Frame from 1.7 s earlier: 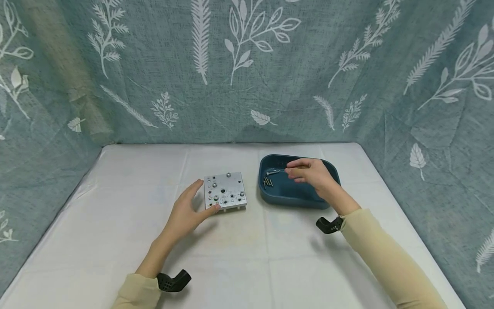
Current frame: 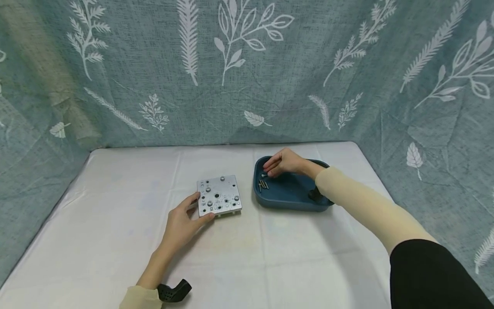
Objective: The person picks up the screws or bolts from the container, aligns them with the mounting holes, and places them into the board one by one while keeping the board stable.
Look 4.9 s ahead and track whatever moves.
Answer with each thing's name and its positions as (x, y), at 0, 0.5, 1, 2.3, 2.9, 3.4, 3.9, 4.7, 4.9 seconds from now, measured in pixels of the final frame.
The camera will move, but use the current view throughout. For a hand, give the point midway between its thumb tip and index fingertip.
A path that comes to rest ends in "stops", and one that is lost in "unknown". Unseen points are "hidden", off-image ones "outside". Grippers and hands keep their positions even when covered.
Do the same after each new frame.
small metal screw: (266, 185) (266, 185) (269, 187) (263, 175) (256, 175) (238, 182) (222, 195) (206, 209) (205, 208)
right hand: (257, 171) (255, 181) (258, 185) (256, 170) (250, 171) (233, 178) (218, 189) (199, 204) (197, 204)

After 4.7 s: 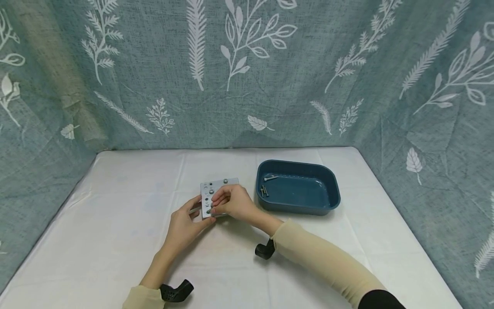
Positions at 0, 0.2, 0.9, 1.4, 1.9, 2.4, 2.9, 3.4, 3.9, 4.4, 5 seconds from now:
right hand: (203, 205) (201, 205) (197, 207) (198, 205) (198, 208) (211, 193) (253, 169) (256, 177) (255, 184) (257, 190) (258, 192)

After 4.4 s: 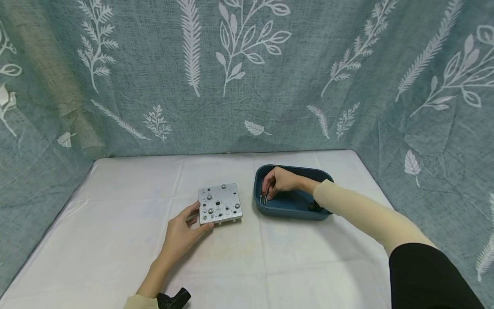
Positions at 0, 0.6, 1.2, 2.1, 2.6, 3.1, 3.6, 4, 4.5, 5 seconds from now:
small metal screw: (266, 198) (266, 200) (265, 198) (259, 176) (230, 201) (222, 213) stops
right hand: (256, 194) (256, 196) (257, 192) (251, 172) (226, 196) (218, 208) (216, 209) (212, 211) stops

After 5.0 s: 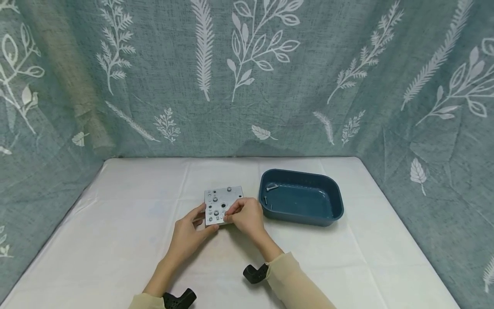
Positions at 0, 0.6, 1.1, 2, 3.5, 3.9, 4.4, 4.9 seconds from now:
small metal screw: (266, 200) (266, 200) (266, 200) (266, 200) (273, 182) (266, 169) (235, 185) (215, 196)
right hand: (217, 215) (217, 214) (255, 174) (256, 191) (263, 180) (259, 166) (229, 180) (208, 190)

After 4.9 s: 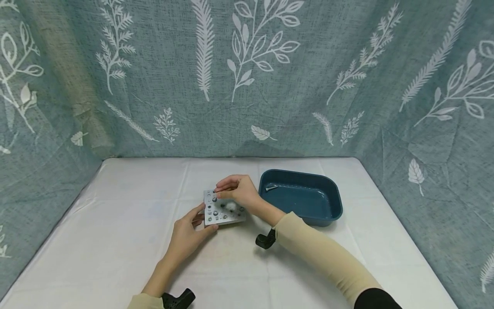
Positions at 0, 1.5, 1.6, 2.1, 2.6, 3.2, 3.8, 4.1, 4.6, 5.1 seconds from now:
small metal screw: (215, 196) (209, 204) stops
right hand: (207, 190) (200, 202) (200, 203) (201, 200) (245, 170) (260, 196) (259, 205) (260, 207) (258, 199) (256, 199)

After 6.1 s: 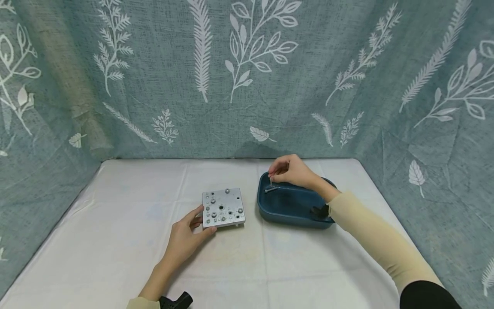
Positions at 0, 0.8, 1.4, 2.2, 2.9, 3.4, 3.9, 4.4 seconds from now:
small metal screw: (271, 182) (231, 188) (213, 189) stops
right hand: (260, 176) (224, 181) (204, 184) (203, 188) (203, 188) (198, 193) (230, 172) (258, 196)

